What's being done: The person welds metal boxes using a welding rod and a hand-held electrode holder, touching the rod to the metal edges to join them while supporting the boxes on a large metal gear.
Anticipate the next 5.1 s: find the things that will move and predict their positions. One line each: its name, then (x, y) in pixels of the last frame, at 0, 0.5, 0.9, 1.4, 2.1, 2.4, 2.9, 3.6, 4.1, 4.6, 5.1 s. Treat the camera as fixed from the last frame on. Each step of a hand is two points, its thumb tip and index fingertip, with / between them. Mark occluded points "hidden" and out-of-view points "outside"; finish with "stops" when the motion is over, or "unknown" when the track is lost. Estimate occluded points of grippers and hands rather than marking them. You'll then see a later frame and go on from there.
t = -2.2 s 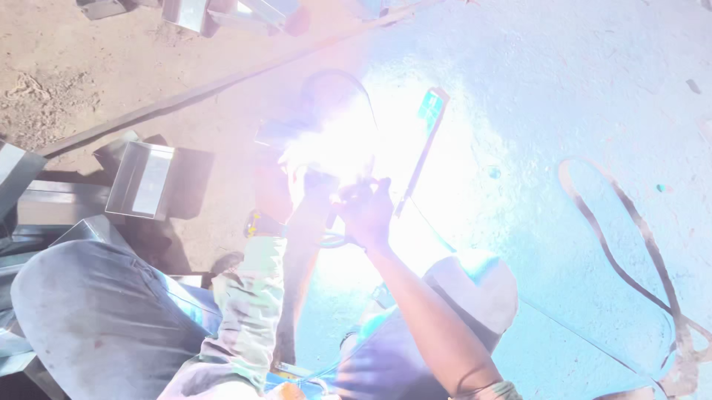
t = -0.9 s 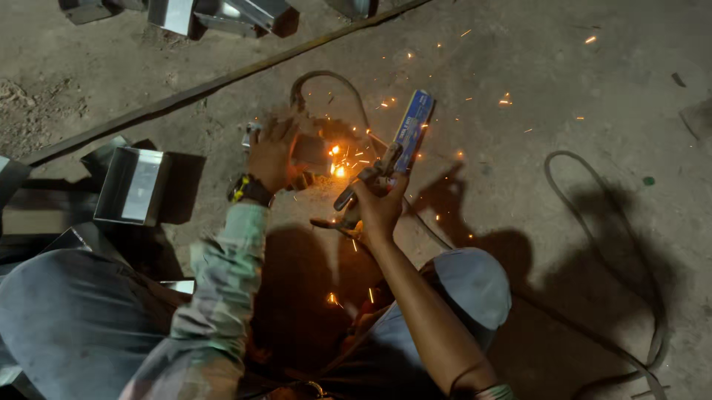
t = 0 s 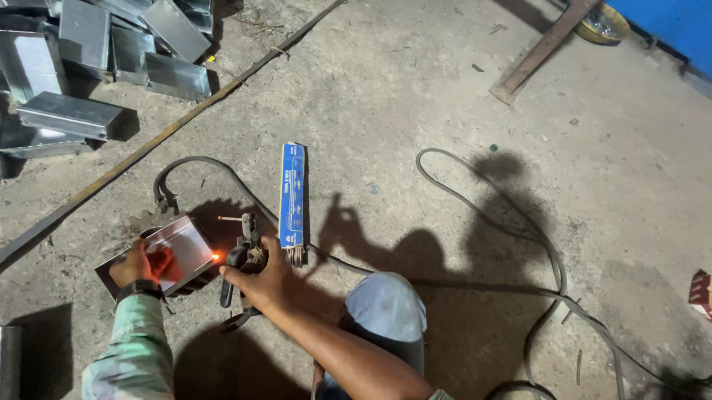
hand-held electrode holder: (244, 258) (237, 269) (247, 273) (243, 273) (240, 274) (241, 272) (243, 271) (239, 275) (232, 278) stops
open sheet-metal box: (161, 260) (160, 275) (165, 253) (160, 255) (160, 255) (160, 255) (157, 253) (148, 280) (132, 284) (131, 282) (125, 286)
left hand: (142, 239)/(148, 243) (144, 243)/(154, 242) (167, 243)/(167, 240) (133, 286)/(127, 288) (121, 308)/(109, 309) (131, 298)/(126, 300) (142, 242)/(124, 241) (165, 245)/(162, 245) (77, 303)/(73, 300) (71, 303)/(72, 302) (76, 306)/(77, 309)
right hand: (224, 270)/(256, 244) (219, 287)/(249, 256) (232, 288)/(260, 256) (230, 290)/(255, 255) (250, 272)/(245, 258) (238, 280)/(244, 256) (226, 287)/(255, 256) (218, 292)/(254, 259) (214, 298)/(247, 259) (215, 295)/(241, 262) (211, 298)/(238, 266)

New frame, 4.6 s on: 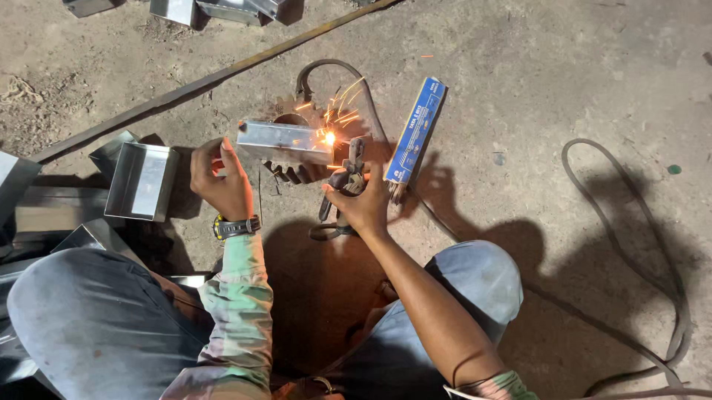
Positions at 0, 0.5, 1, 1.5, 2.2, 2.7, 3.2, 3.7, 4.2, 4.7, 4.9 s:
hand-held electrode holder: (346, 178) (343, 178) (348, 177) (394, 181) (405, 173) (390, 178) (385, 183) (369, 181) (357, 176) stops
open sheet-metal box: (285, 142) (279, 143) (280, 144) (300, 150) hidden hidden hidden hidden hidden hidden hidden
open sheet-metal box: (140, 181) (140, 181) (140, 181) (140, 181) (140, 181) (140, 181) (131, 191) (214, 138) (295, 125) (300, 122) (300, 122)
left hand: (225, 142)/(225, 141) (226, 146)/(225, 149) (238, 147)/(237, 144) (301, 158)/(311, 132) outside (203, 209)/(197, 209) (178, 200)/(173, 200) (250, 134)/(247, 137) (321, 125)/(313, 124) (248, 169)/(238, 166) (243, 173)/(231, 170)
right hand: (326, 188)/(357, 169) (324, 189)/(354, 171) (333, 180)/(363, 159) (397, 165)/(416, 163) (405, 162)/(432, 161) (387, 166)/(412, 159) (379, 176)/(404, 162) (358, 178)/(385, 159) (340, 184)/(374, 164) (337, 183)/(372, 160) (335, 183)/(365, 158)

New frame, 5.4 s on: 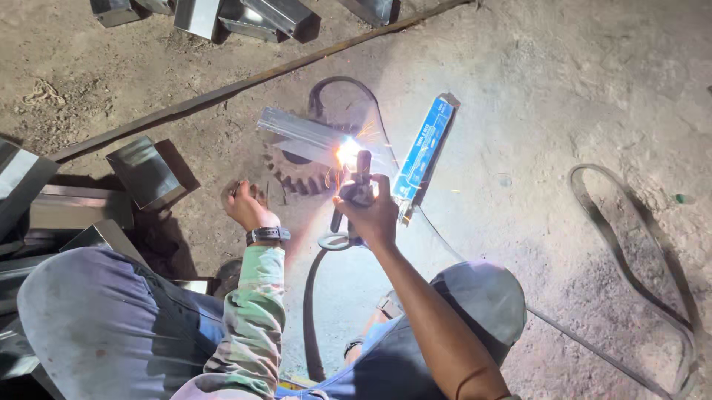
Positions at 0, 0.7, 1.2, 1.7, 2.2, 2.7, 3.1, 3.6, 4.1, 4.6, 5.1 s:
open sheet-metal box: (301, 137) (294, 143) (306, 132) (299, 156) (299, 154) (300, 154) (299, 151) (295, 150) (297, 159) (294, 169) (288, 168)
left hand: (244, 183)/(234, 181) (269, 153)/(265, 156) (297, 117)/(296, 115) (303, 136)/(302, 127) (243, 157)/(242, 156) (244, 156)/(244, 157) (245, 157)/(245, 158) (246, 156)/(245, 158) (304, 173)/(306, 132) (301, 200)/(302, 188) (286, 143)/(285, 143)
right hand: (335, 200)/(366, 179) (347, 191)/(378, 173) (346, 191)/(380, 180) (332, 198)/(369, 182) (332, 198)/(368, 183) (333, 198)/(369, 181) (334, 198)/(366, 184) (336, 196)/(364, 179) (343, 191)/(378, 180) (337, 193)/(370, 182) (331, 195)/(366, 183)

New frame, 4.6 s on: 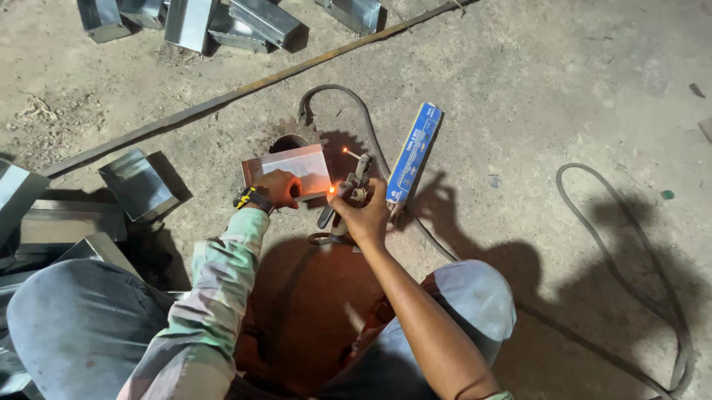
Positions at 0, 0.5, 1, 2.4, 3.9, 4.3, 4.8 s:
hand-held electrode holder: (350, 189) (344, 193) (341, 195) (338, 194) stops
open sheet-metal box: (287, 174) (281, 173) (288, 155) (280, 150) (285, 159) (281, 157) (279, 157)
left hand: (295, 205)/(296, 193) (279, 148)/(278, 149) (274, 154)/(270, 156) (240, 180)/(233, 182) (260, 143)/(259, 140) (228, 155)/(229, 154) (228, 159)/(229, 159)
right hand: (331, 197)/(362, 184) (325, 199)/(358, 186) (321, 205)/(353, 188) (316, 200)/(350, 174) (319, 200)/(353, 183) stops

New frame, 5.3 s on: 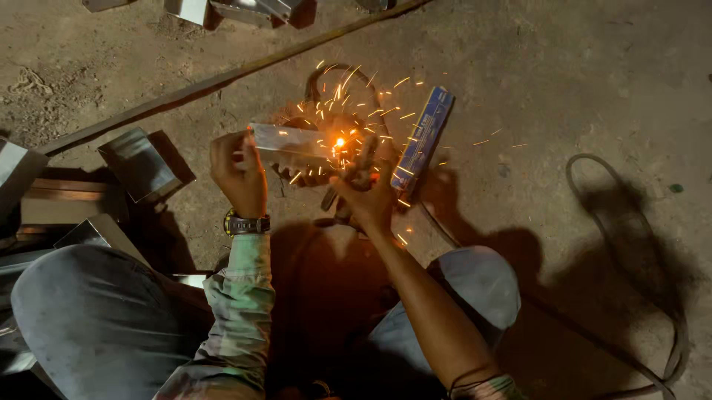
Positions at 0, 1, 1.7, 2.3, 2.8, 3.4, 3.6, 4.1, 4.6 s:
hand-held electrode holder: (352, 178) (388, 180) (375, 175) (361, 170) (359, 164) (359, 163) (356, 162) (351, 165) (349, 161)
open sheet-metal box: (291, 144) (266, 16) hidden hidden hidden hidden hidden hidden hidden
open sheet-metal box: (139, 164) (139, 164) (141, 144) (184, 185) (196, 116) (299, 125) (305, 122) (298, 117) (298, 117)
left hand: (253, 138)/(248, 134) (248, 31)/outside (215, 170)/(191, 162) (227, 187)/(204, 185) (215, 125)/(205, 118) (306, 129)/(296, 123) (310, 131)/(302, 129) (251, 149)/(241, 147) (239, 152)/(226, 149)
right hand: (336, 179)/(369, 162) (380, 167)/(411, 164) (369, 164)/(398, 160) (353, 162)/(385, 156) (347, 159)/(382, 155) (344, 165)/(376, 155) (342, 169)/(372, 152) (335, 172)/(364, 153) (334, 168)/(360, 148)

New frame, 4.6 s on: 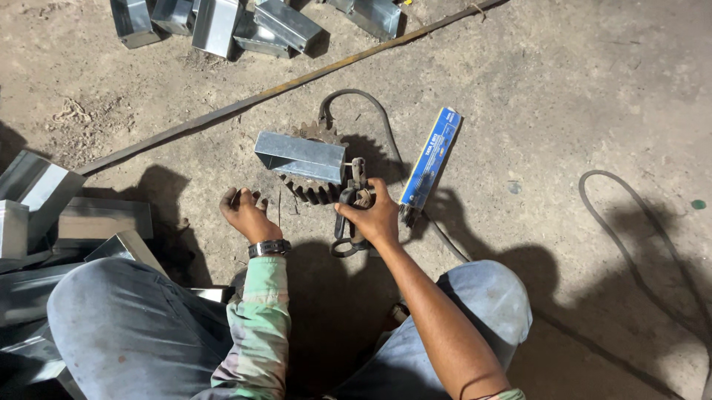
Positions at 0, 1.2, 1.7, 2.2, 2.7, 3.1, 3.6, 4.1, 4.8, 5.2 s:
open sheet-metal box: (300, 158) (300, 158) (294, 161) (297, 170) (299, 174) (297, 172) (296, 172) (290, 169) (292, 168) (297, 171)
left hand: (244, 192)/(233, 190) (248, 193)/(236, 190) (281, 161)/(271, 158) (308, 150)/(304, 146) (297, 158)/(295, 152) (242, 166)/(242, 168) (238, 165)/(237, 170) (242, 168)/(240, 167) (249, 165)/(248, 168) (304, 182)/(293, 149)
right hand: (337, 205)/(362, 184) (341, 207)/(358, 184) (345, 198)/(369, 183) (343, 202)/(371, 187) (336, 208)/(368, 188) (336, 207)/(367, 186) (335, 208)/(366, 187) (338, 207)/(361, 184) (333, 204)/(360, 185) (347, 193)/(372, 178)

